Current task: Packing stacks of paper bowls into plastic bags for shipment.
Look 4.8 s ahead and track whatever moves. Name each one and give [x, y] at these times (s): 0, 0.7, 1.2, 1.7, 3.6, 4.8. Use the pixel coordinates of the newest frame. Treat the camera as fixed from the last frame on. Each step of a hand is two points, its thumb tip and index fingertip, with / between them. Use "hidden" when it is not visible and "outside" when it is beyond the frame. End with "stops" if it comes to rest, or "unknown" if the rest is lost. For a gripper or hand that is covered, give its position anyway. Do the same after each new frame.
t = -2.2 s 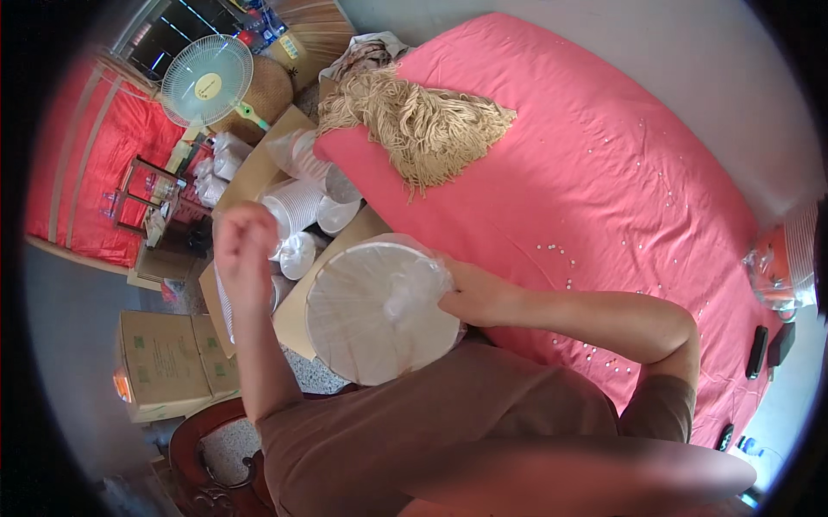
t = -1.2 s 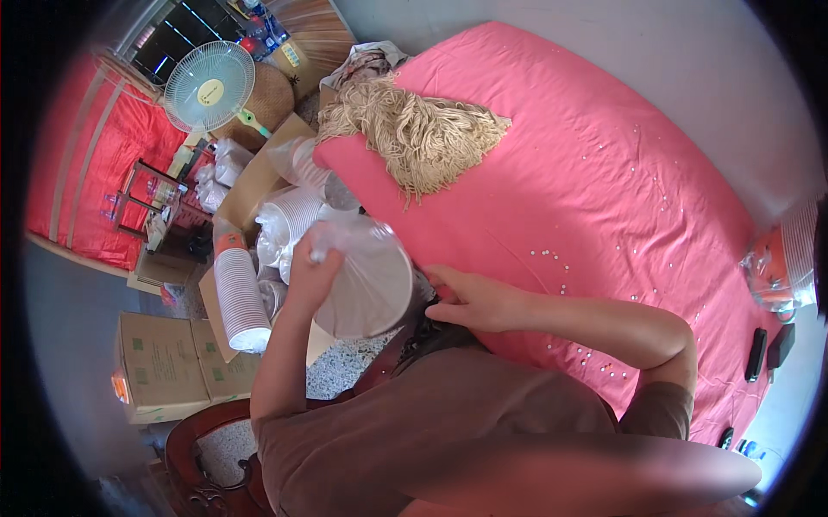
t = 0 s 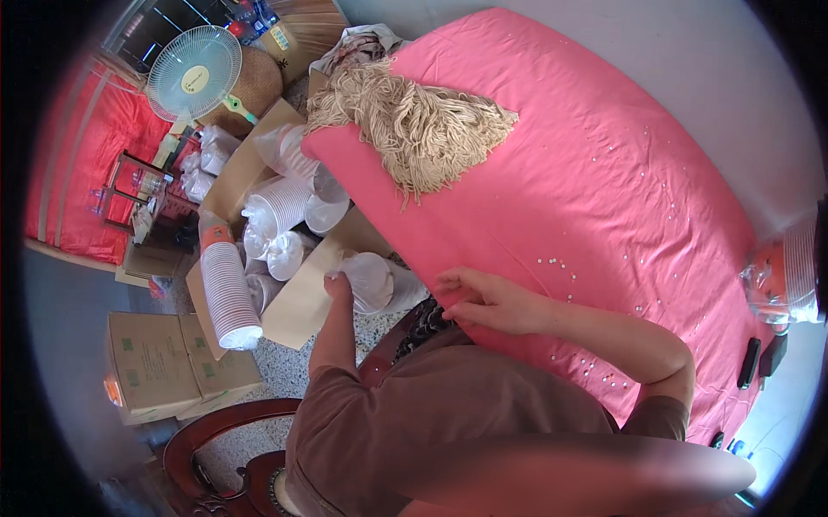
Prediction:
short bagged stack of paper bowls: [379, 284] [446, 298] stops
tall stack of orange paper bowls: [788, 273] [788, 273] [788, 273] hidden [633, 229] [664, 235]
clear plastic sleeve bag: [783, 282] [783, 282] [783, 282] hidden [644, 277] [677, 286]
left hand: [341, 271]/[336, 270] [335, 170]/[319, 153] [618, 202]/[627, 195] [609, 195]/[617, 189] [625, 178]/[602, 141] [626, 296]/[682, 269]
right hand: [454, 309]/[437, 279] [533, 327]/[518, 307] [708, 251]/[714, 225] unknown

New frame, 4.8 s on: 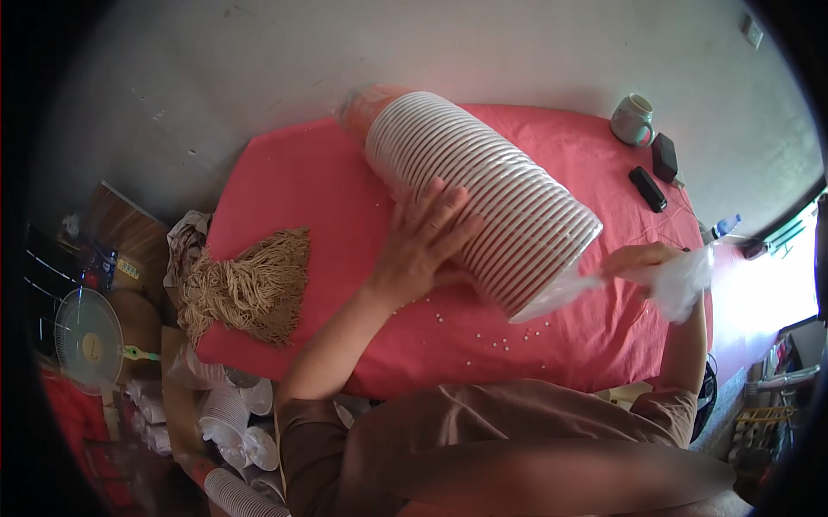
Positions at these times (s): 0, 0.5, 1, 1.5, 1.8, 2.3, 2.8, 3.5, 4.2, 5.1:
tall stack of orange paper bowls: [476, 200] [473, 191] [447, 178] [445, 179] [442, 177] [446, 179] [445, 180] [438, 183] [413, 178] [416, 195]
clear plastic sleeve bag: [511, 226] [500, 212] [465, 202] [456, 197] [447, 194] [429, 142] [412, 117] [392, 91] [387, 84] [351, 105]
left hand: [473, 277]/[485, 220] [450, 251]/[443, 184] [381, 170]/[369, 129] [355, 126]/[350, 113] [407, 252]/[400, 179] [377, 130]/[370, 105] [356, 125]/[347, 112] [354, 112]/[367, 114] [365, 174]/[360, 138] [339, 130]/[323, 114]
right hand: [641, 286]/[622, 268] [564, 176]/[528, 181] [498, 146]/[464, 157] [484, 113]/[470, 117] [530, 167]/[503, 148] [469, 108]/[443, 109] [483, 104]/[475, 103] [452, 96]/[432, 111] [496, 170]/[483, 134] [526, 278]/[464, 201]

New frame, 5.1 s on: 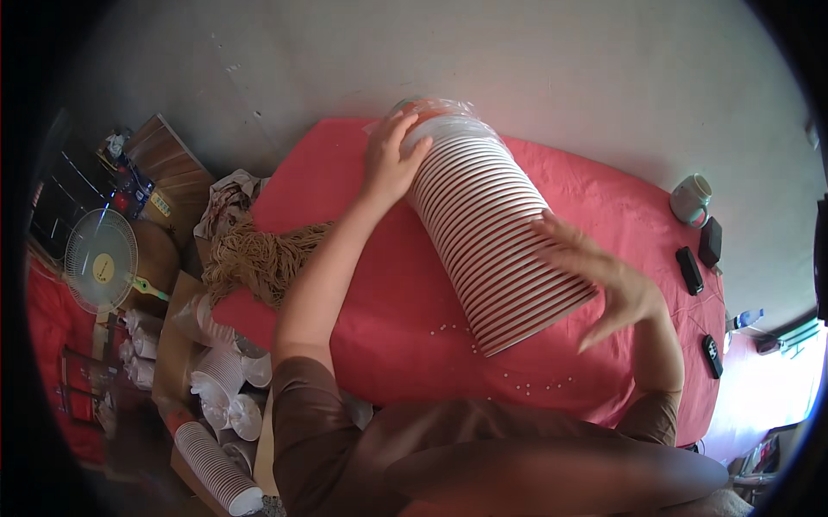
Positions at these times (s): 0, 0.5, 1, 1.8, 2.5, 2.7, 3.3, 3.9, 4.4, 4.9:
tall stack of orange paper bowls: [489, 230] [480, 227] [492, 220] [498, 206] [465, 187] [463, 186] [411, 185] [385, 172] stops
clear plastic sleeve bag: [442, 121] [432, 117] [420, 119] [401, 122] [353, 131] [349, 132] [312, 117] [317, 104] [314, 107] [299, 124]
left hand: [423, 142]/[410, 121] [411, 117]/[400, 117] [413, 193]/[387, 167] [381, 149]/[386, 144] [368, 179]/[352, 160] [360, 181]/[352, 155] [315, 156]/[313, 153] [377, 176]/[362, 143] [383, 201]/[373, 163] [392, 207]/[374, 167]
right hand: [572, 336]/[537, 251] [558, 283]/[527, 264] [568, 268]/[553, 239] [595, 231]/[586, 207] [555, 212]/[542, 203] [550, 214]/[539, 202] [501, 212]/[493, 203] [456, 176]/[450, 160] [461, 190]/[451, 173] [471, 194]/[467, 191]

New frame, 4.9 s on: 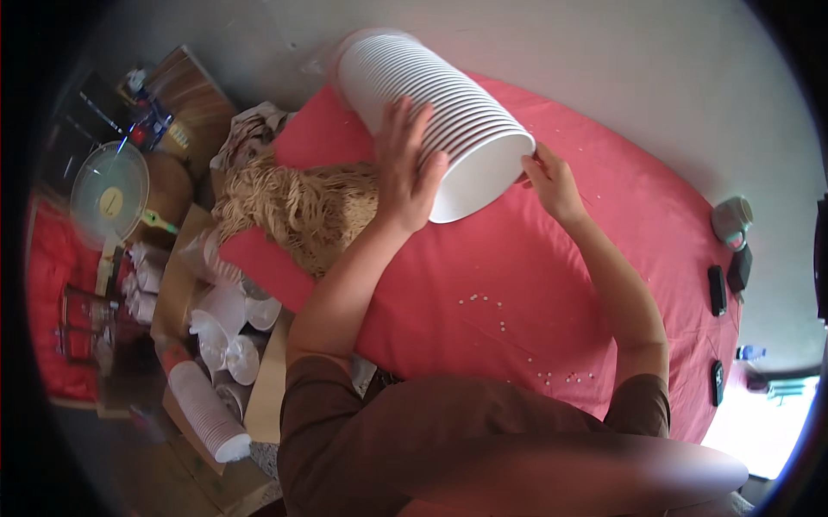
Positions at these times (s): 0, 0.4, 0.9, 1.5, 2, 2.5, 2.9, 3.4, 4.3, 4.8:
tall stack of orange paper bowls: [433, 119] [431, 117] [434, 119] [436, 124] [430, 122] [426, 120] [434, 129] [433, 144] stops
single orange paper bowl: hidden hidden [489, 174] [494, 179] [486, 182] [493, 186] [493, 186] [511, 212] [557, 269] [548, 258]
left hand: [441, 155]/[427, 107] [464, 189]/[429, 112] [458, 183]/[439, 122] [472, 205]/[446, 131] [435, 185]/[437, 132] [438, 189]/[432, 131] [439, 185]/[432, 133] [474, 229]/[472, 230] [388, 232]/[389, 227] [321, 286]/[322, 279]
right hand: [524, 157]/[518, 152] [524, 164]/[522, 167] [525, 164]/[529, 161] [534, 167]/[537, 163] [536, 172]/[538, 138] [565, 214]/[560, 169] [583, 376]/[580, 352] [588, 417]/[597, 400] [570, 339]/[569, 320] [558, 339]/[557, 316]

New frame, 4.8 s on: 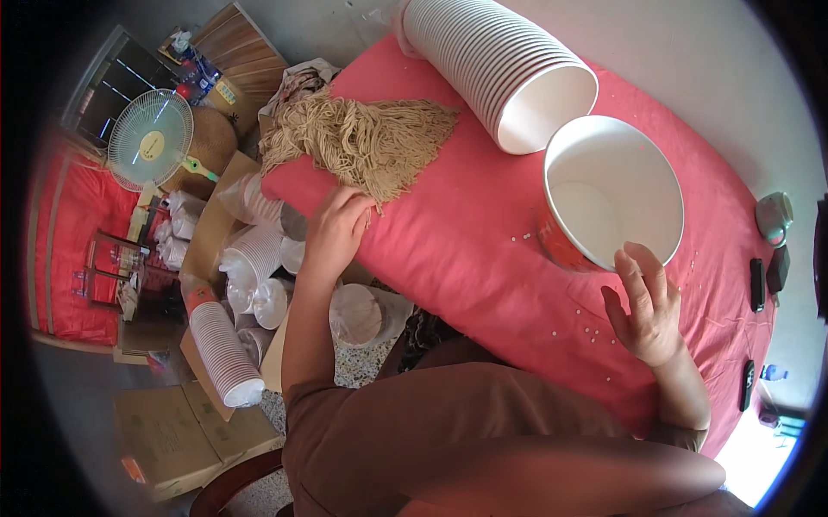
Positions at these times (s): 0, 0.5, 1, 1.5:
single orange paper bowl: [609, 196] [609, 197] [629, 194] [639, 194]
single tan string: hidden [382, 198] [415, 202] [458, 208]
left hand: [368, 211]/[371, 203] [377, 207]/[377, 201] [583, 296]/[590, 291] [569, 211]/[564, 205]
right hand: [612, 288]/[618, 251] [611, 289]/[617, 251] [636, 271]/[633, 226] [630, 281]/[642, 238]

